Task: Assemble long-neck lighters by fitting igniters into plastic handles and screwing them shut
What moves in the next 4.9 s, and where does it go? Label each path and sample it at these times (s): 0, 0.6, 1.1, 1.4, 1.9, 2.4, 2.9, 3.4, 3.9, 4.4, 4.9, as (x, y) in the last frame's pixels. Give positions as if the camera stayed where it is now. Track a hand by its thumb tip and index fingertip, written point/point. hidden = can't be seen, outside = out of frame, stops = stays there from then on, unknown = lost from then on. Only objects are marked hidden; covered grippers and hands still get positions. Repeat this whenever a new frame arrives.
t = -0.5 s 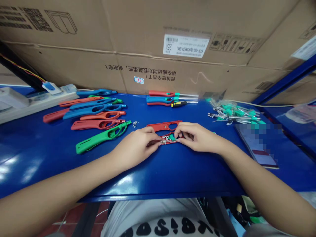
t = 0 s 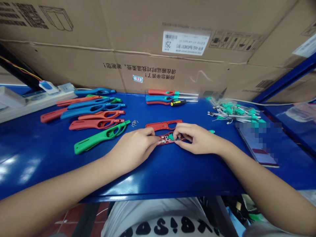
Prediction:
left hand: (158, 142)/(160, 144) (159, 140)/(162, 139) (159, 140)/(163, 139) (156, 141)/(160, 140) (163, 150)/(174, 141) (163, 151)/(173, 142) (164, 151)/(174, 143) (157, 146)/(172, 143) (157, 147)/(172, 143) (157, 145)/(173, 141) (161, 135)/(168, 125)
right hand: (178, 142)/(176, 142) (177, 144)/(172, 142) (176, 146)/(163, 141) (177, 144)/(165, 136) (181, 139)/(173, 137) (181, 138)/(176, 138) (180, 138)/(178, 141) (178, 142)/(179, 144) (177, 141)/(180, 145) (180, 130)/(174, 129) (182, 120)/(182, 121)

